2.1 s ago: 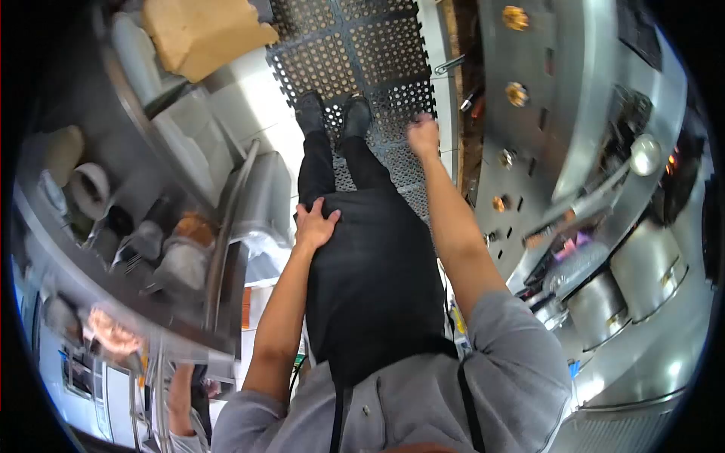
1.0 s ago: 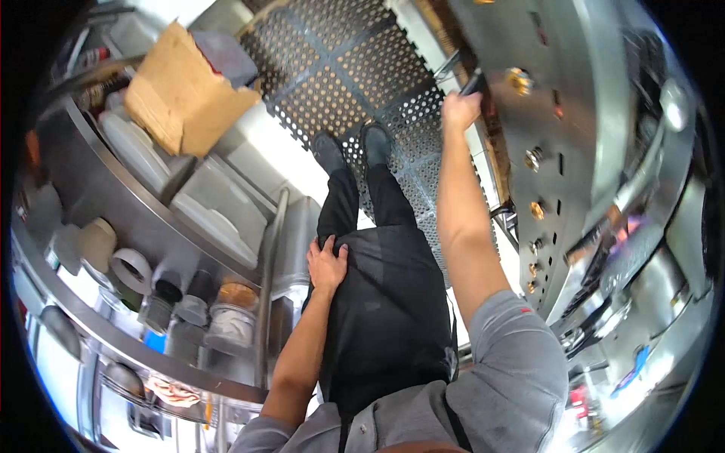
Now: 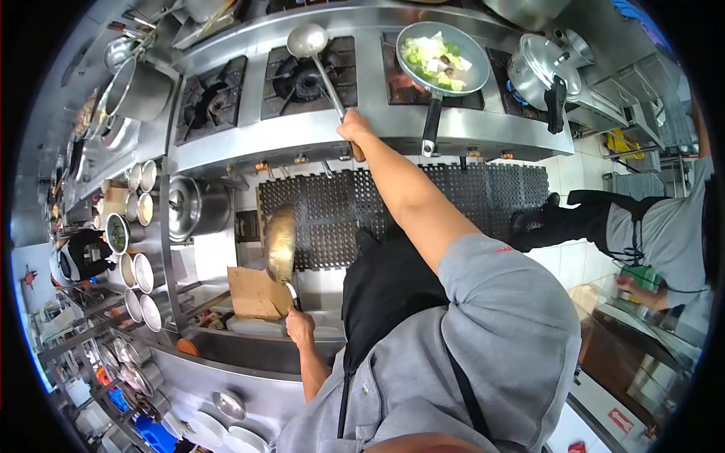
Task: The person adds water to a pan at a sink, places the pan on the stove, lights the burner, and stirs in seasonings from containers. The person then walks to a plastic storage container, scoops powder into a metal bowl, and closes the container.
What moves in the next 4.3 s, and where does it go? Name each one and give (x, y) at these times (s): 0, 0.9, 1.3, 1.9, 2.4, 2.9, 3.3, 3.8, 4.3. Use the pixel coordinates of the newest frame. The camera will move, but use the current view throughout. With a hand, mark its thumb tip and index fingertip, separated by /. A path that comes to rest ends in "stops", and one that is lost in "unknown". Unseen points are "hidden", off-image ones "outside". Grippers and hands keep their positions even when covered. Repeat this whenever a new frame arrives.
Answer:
frying pan with black handle: (280, 242) (300, 91) (558, 208) (597, 303) (600, 320) (584, 321) (587, 273) (618, 191) (661, 145)
long metal ladle with wooden handle: (328, 88) (510, 154) (548, 312) (557, 352) (576, 354) (569, 360) (573, 329) (619, 236) (677, 175)
left hand: (300, 313)/(296, 310) (320, 247)/(310, 246) (502, 270)/(503, 259) (585, 290)/(583, 286) (599, 304)/(600, 300) (587, 300)/(586, 293) (582, 255)/(581, 248) (606, 201)/(606, 199) (654, 159)/(652, 156)
right hand: (343, 124)/(353, 110) (516, 249)/(522, 246) (531, 351)/(530, 351) (553, 354)/(550, 354) (576, 358)/(572, 360) (573, 362)/(567, 363) (571, 331)/(566, 334) (616, 255)/(613, 254) (670, 181)/(671, 180)

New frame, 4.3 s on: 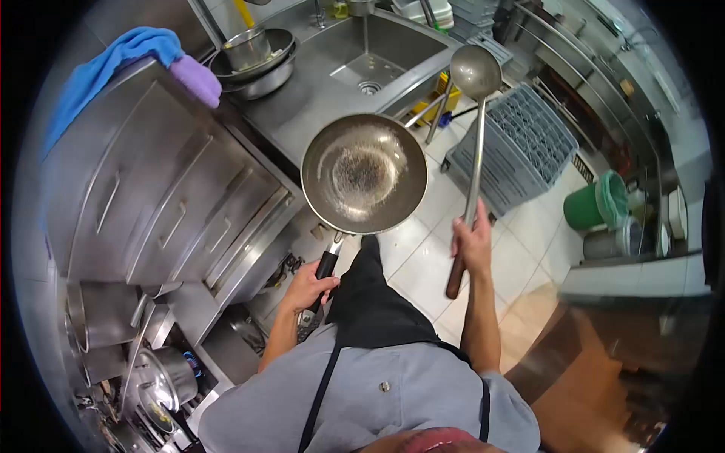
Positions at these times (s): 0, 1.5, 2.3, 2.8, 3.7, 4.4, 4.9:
frying pan with black handle: (364, 173) (369, 50) (366, 50) (367, 50) (367, 47) stops
long metal ladle with wooden handle: (476, 164) (400, 16) (408, 3) stops
left hand: (338, 280)/(332, 278) (412, 77)/(409, 80) (412, 77)/(409, 77) (413, 73)/(411, 76) (413, 70)/(409, 72) (409, 69)/(406, 71) (407, 67)/(405, 69)
right hand: (453, 222)/(470, 194) (421, 23)/(409, 24) (426, 1)/(415, 5) outside/(413, 2) outside/(412, 3) outside/(412, 4) (429, 1)/(415, 6)

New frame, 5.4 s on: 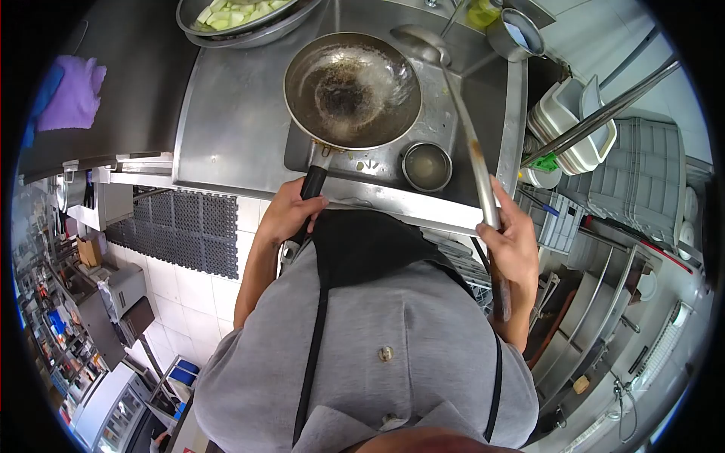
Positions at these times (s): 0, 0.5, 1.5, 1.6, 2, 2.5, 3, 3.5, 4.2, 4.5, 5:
long metal ladle with wooden handle: (470, 136) (508, 125) (514, 137) (514, 138) (510, 137) (493, 146) (497, 137) (514, 126) (514, 127) (513, 125) (492, 133)
right hand: (483, 226)/(487, 180) (547, 173)/(510, 144) (545, 174)/(513, 150) (545, 174)/(513, 150) (542, 175)/(511, 149) (531, 198)/(499, 168) (509, 217)/(506, 176) (555, 168)/(513, 144) (549, 165)/(510, 142) (547, 163)/(507, 139) (540, 199)/(504, 165)

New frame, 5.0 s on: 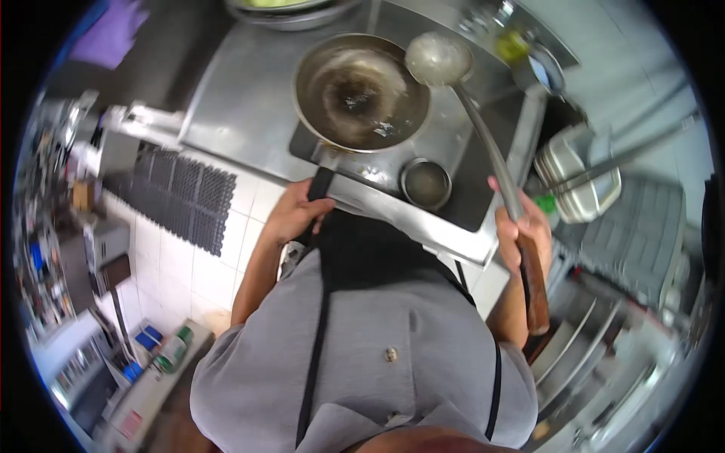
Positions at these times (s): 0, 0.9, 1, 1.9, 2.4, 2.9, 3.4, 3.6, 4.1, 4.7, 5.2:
frying pan with black handle: (362, 93) (197, 164) (191, 172) (160, 233) (100, 234) (64, 219) (48, 181) (50, 158) (67, 106) (74, 91) (74, 91)
long metal ladle with wooden handle: (489, 147) (264, 193) (254, 198) (194, 223) (103, 223) (71, 201) (54, 178) (51, 161) (55, 124) (57, 117) (63, 116)
left hand: (334, 204)/(329, 201) (261, 264)/(261, 268) (254, 269)/(253, 272) (219, 286)/(222, 289) (123, 260)/(126, 263) (71, 232)/(73, 235) (51, 202)/(52, 205) (50, 184)/(51, 185) (54, 141)/(55, 142) (68, 130)/(69, 133) (79, 122)/(80, 120)
right hand: (526, 217)/(496, 181) (451, 51)/(448, 49) (467, 42)/(464, 39) (282, 138)/(280, 141) (115, 220)/(118, 224) (84, 188)/(81, 186) (61, 178)/(61, 174) (57, 166)/(57, 161) (51, 149)/(53, 145) (51, 141)/(53, 137) (54, 142)/(56, 137)

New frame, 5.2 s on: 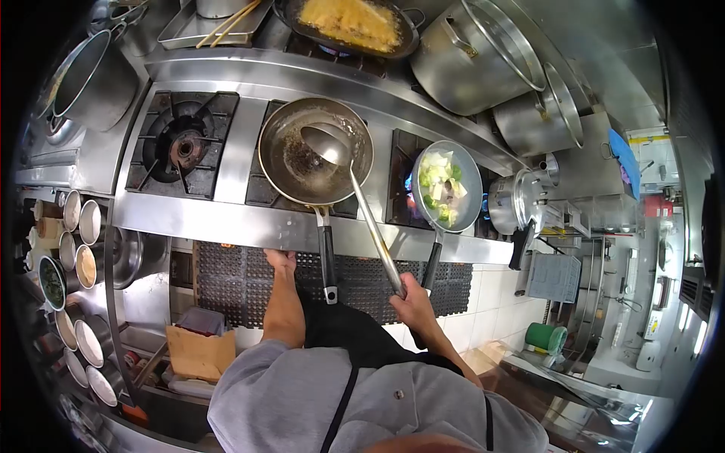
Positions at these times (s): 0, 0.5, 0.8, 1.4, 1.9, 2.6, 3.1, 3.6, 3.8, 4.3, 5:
long metal ladle with wooden handle: (370, 223) (375, 225) (352, 242) (301, 355) (316, 356) (367, 268) (403, 244) (403, 245) (411, 254) (425, 261) (283, 383)
red and yellow stick lighter: hidden hidden hidden hidden outside (263, 316) (269, 210) (277, 216) (275, 229) (250, 357) outside
left hand: (268, 236)/(278, 231) (285, 267)/(291, 281) (287, 361)/(284, 361) outside outside (273, 341)/(269, 323) (271, 229)/(268, 227) (279, 243)/(276, 227) (273, 254)/(269, 240) (271, 371)/(255, 364) outside
right hand: (395, 296)/(396, 282) (390, 291)/(388, 275) (378, 285)/(375, 273) (342, 355)/(336, 350) (359, 367)/(351, 357) (398, 302)/(388, 287) (416, 302)/(415, 282) (423, 304)/(422, 291) (432, 314)/(431, 301) (438, 311)/(436, 297) (338, 374)/(323, 370)

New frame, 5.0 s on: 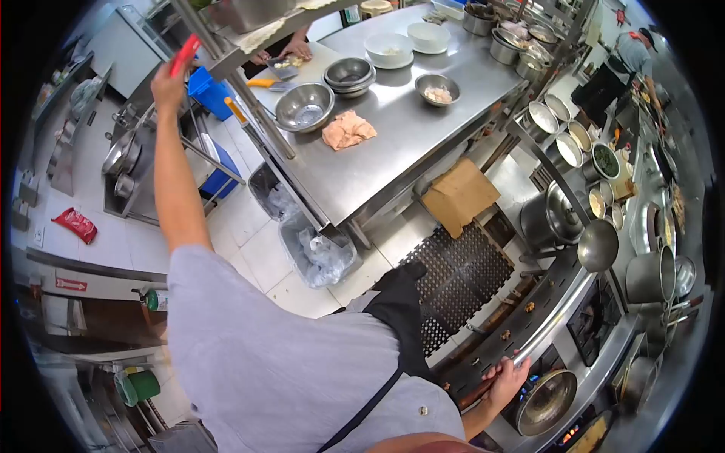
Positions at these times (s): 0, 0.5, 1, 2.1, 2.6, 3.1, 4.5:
long metal ladle with wooden handle: (546, 326) (571, 306) (560, 372) (510, 436) (521, 429) (567, 296) (544, 195)
small metal bowl: (437, 91) (437, 91) (478, 107) (574, 415) (619, 333) (406, 84) (460, 70)
left hand: (186, 59)/(177, 54) (188, 45)/(192, 48) (470, 113)/(468, 113) (578, 399)/(579, 408) (614, 317)/(615, 315) (390, 107)/(383, 104) (547, 201)/(541, 197)
right hand: (507, 358)/(517, 351) (534, 327)/(541, 325) (519, 372)/(525, 373) (475, 434)/(477, 441) (491, 423)/(495, 427) (541, 319)/(543, 315) (593, 227)/(593, 226)

